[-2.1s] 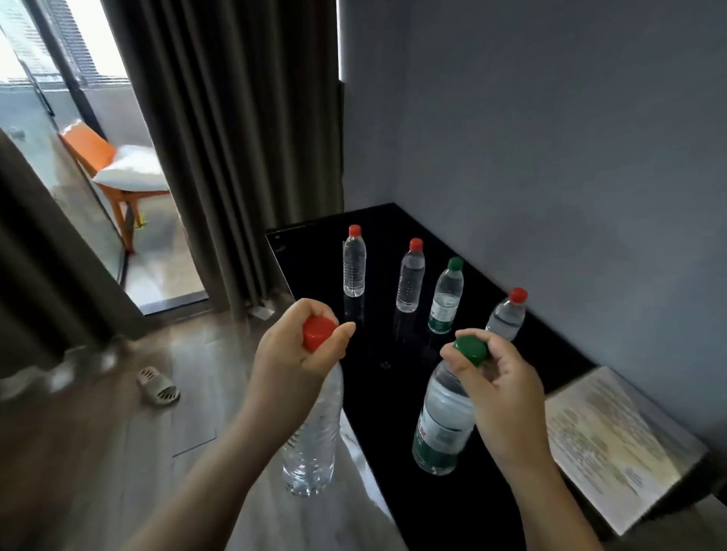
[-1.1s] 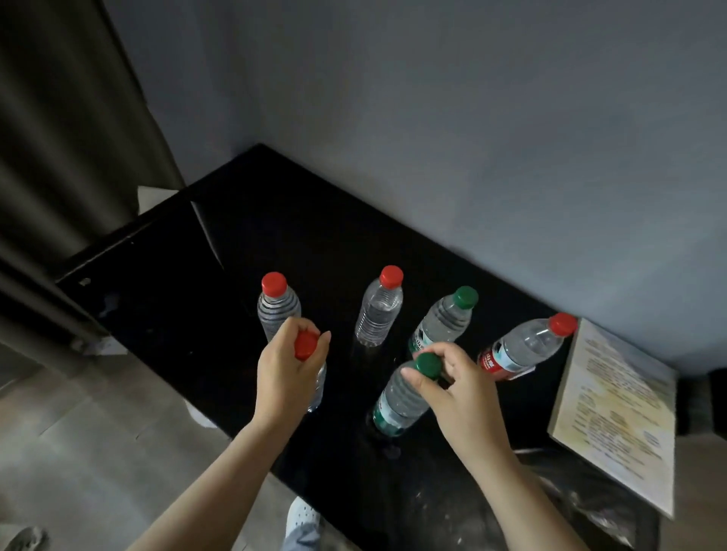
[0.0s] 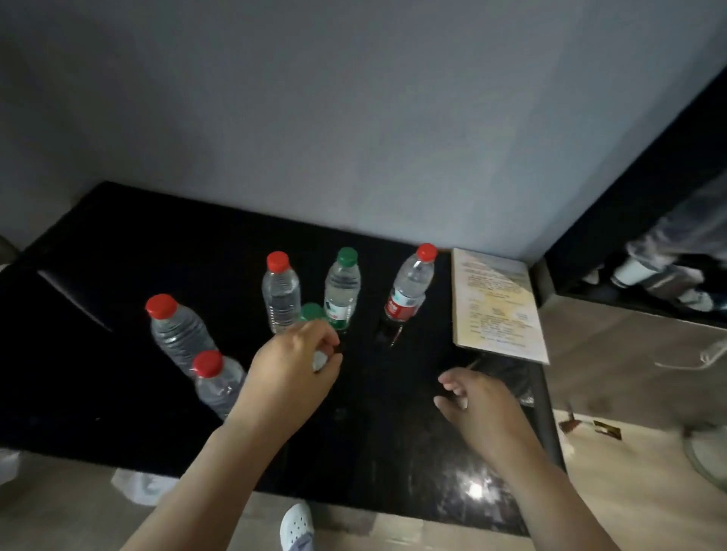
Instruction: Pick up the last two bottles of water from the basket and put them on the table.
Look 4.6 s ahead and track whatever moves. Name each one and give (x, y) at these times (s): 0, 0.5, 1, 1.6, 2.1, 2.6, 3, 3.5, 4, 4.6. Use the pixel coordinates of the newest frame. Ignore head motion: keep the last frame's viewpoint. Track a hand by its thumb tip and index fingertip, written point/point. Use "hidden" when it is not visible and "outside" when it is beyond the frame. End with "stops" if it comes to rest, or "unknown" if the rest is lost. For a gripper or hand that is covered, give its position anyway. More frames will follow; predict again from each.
left hand: (338, 352)/(336, 342) outside outside outside outside outside outside outside outside outside
right hand: (434, 397)/(434, 375) outside outside outside outside outside outside outside outside outside

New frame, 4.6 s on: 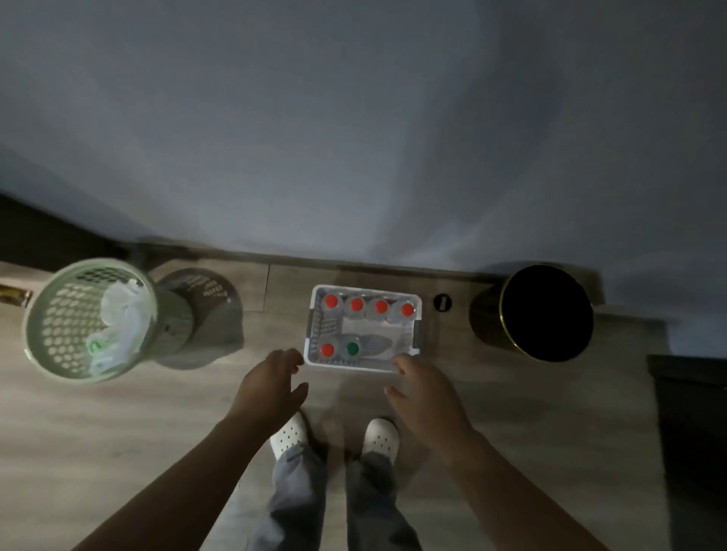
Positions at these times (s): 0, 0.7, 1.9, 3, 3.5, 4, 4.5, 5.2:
water bottle with green cap and green label: (352, 349) (352, 349) (511, 438) hidden hidden hidden hidden hidden
left hand: (309, 384)/(304, 362) (336, 358)/(326, 333) unknown
right hand: (385, 381)/(389, 356) (343, 359)/(353, 330) unknown

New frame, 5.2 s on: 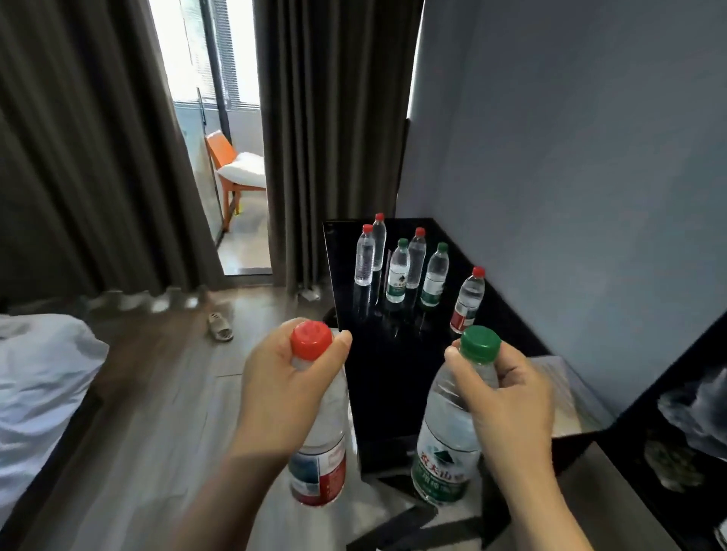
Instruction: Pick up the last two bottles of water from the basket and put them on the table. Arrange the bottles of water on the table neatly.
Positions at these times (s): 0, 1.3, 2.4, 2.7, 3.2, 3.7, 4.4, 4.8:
water bottle with red cap and red, white and blue label: (318, 420) (370, 242) (363, 236) (361, 234) hidden hidden hidden hidden
water bottle with green cap and green label: (454, 423) (407, 287) (421, 284) (421, 284) hidden hidden hidden hidden
left hand: (345, 330)/(333, 352) (381, 250)/(382, 247) (386, 252)/(396, 249) (389, 283)/(409, 283) (308, 517)/(345, 544) unknown
right hand: (445, 353)/(451, 362) (402, 267)/(407, 258) (396, 302)/(407, 305) (385, 345)/(393, 348) outside unknown

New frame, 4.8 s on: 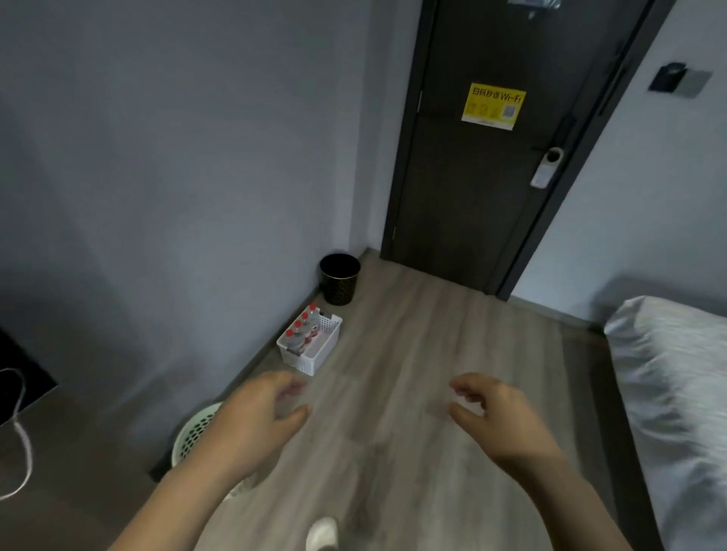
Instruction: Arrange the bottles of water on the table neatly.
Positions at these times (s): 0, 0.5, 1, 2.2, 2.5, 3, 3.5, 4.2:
left hand: (308, 411)/(310, 388) (345, 264)/(345, 263) (357, 228)/(351, 228) (336, 214)/(328, 216) (331, 233)/(323, 235) (319, 287)/(311, 290) (313, 311)/(301, 312) (310, 317)/(303, 318)
right hand: (446, 405)/(447, 381) (430, 266)/(432, 262) (407, 215)/(403, 214) (352, 203)/(345, 206) (347, 224)/(340, 227) (324, 275)/(317, 274) (317, 306)/(310, 302) (314, 311)/(310, 308)

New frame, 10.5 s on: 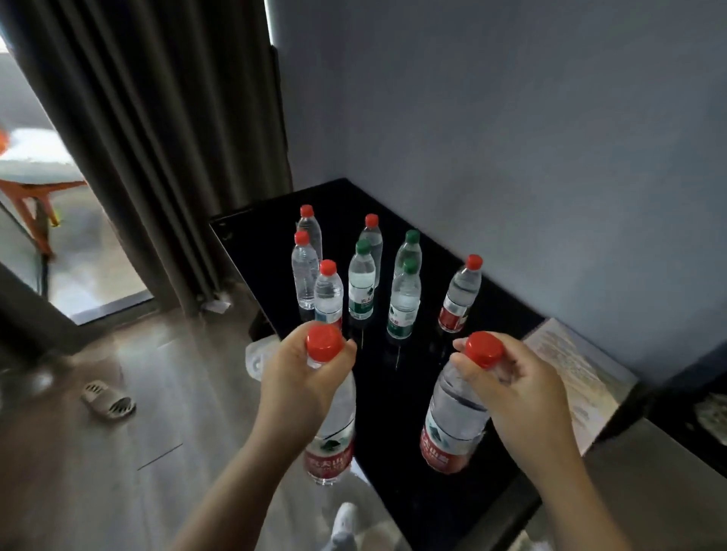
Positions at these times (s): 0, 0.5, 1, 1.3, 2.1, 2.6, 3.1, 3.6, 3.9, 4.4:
water bottle with red cap and loose red label: (329, 411) (369, 325) (374, 324) (376, 324) (375, 321) (375, 321) hidden hidden hidden hidden
water bottle with red cap and red label: (458, 407) (440, 332) (435, 316) (438, 319) (440, 319) (440, 319) hidden hidden hidden hidden
left hand: (353, 344)/(340, 356) (386, 288)/(384, 286) (386, 288)/(387, 281) (389, 289)/(387, 283) (383, 321)/(404, 308) outside unknown
right hand: (455, 358)/(458, 349) (437, 301)/(442, 287) (432, 287)/(438, 279) (433, 289)/(454, 276) (411, 434)/(416, 430) outside unknown

